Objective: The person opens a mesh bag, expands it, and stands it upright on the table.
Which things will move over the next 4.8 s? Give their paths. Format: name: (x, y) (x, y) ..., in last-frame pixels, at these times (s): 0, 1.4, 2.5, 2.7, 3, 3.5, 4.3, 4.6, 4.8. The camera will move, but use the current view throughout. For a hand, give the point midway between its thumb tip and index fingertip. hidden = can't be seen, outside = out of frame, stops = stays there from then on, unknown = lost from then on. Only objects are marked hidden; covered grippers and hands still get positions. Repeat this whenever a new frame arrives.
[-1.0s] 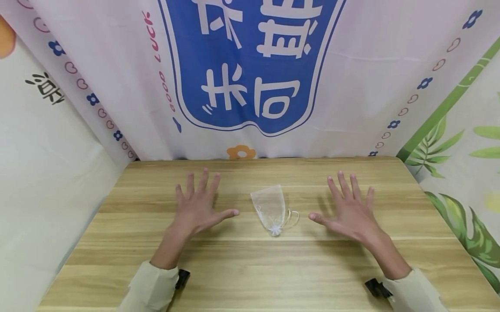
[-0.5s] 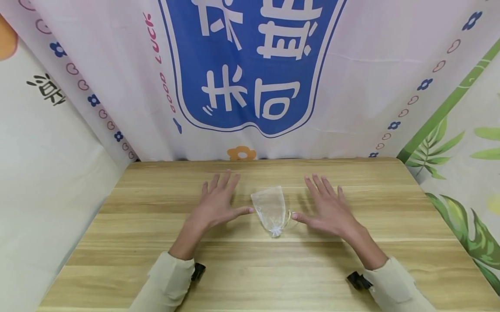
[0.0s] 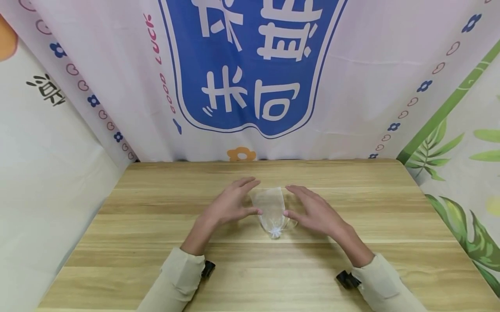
white mesh drawstring bag: (270, 211) (274, 214) (276, 204) (276, 204) (275, 206) (273, 202) (279, 192) stops
left hand: (254, 196) (262, 214) (265, 199) (265, 199) (265, 199) (261, 190) (269, 175) (269, 178) (271, 179)
right hand: (279, 198) (274, 214) (277, 207) (276, 207) (275, 204) (284, 179) (277, 177) stops

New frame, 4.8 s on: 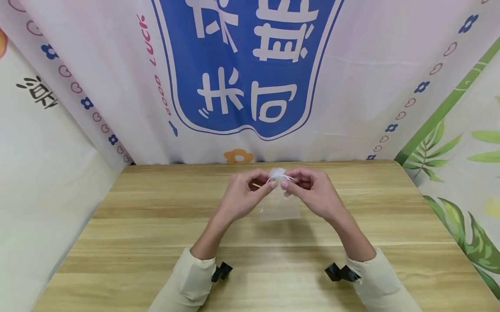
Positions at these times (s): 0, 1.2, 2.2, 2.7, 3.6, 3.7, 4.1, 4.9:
left hand: (268, 182) (260, 178) (262, 180) (262, 178) (260, 178) (260, 177) (260, 173) (265, 181)

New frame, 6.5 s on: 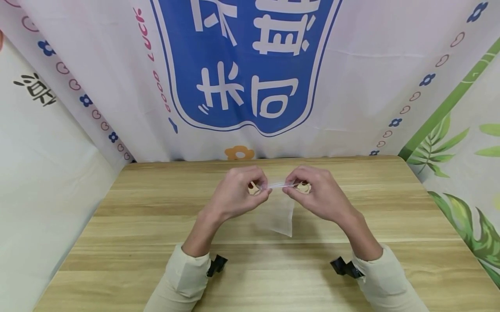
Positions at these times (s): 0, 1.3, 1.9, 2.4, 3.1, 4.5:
white mesh drawstring bag: (276, 208) (274, 201) (274, 201) (275, 199) (275, 204) (275, 182)
left hand: (259, 190) (259, 189) (257, 190) (261, 190) (257, 194) (257, 170)
right hand: (278, 188) (280, 188) (280, 190) (279, 190) (281, 192) (289, 177)

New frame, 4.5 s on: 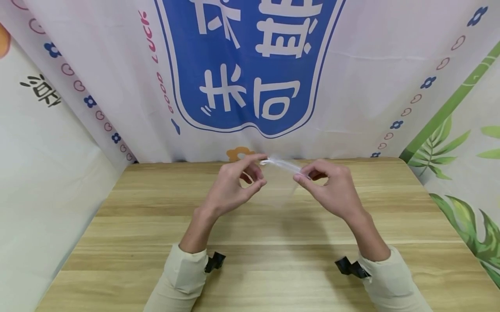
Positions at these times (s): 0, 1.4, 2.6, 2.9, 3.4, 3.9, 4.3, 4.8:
white mesh drawstring bag: (277, 183) (281, 192) (285, 192) (285, 195) (288, 196) (280, 189) stops
left hand: (259, 171) (267, 183) (265, 181) (269, 186) (269, 186) (260, 177) (263, 181) (259, 175)
right hand: (291, 178) (281, 181) (283, 180) (281, 181) (285, 178) (290, 173) stops

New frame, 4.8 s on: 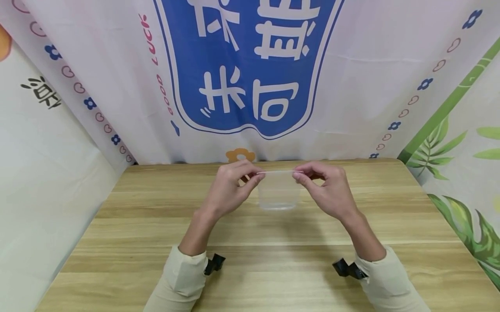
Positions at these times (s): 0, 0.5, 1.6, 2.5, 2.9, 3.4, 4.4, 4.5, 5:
left hand: (258, 176) (255, 174) (262, 179) (266, 181) (267, 181) (269, 182) (268, 177) stops

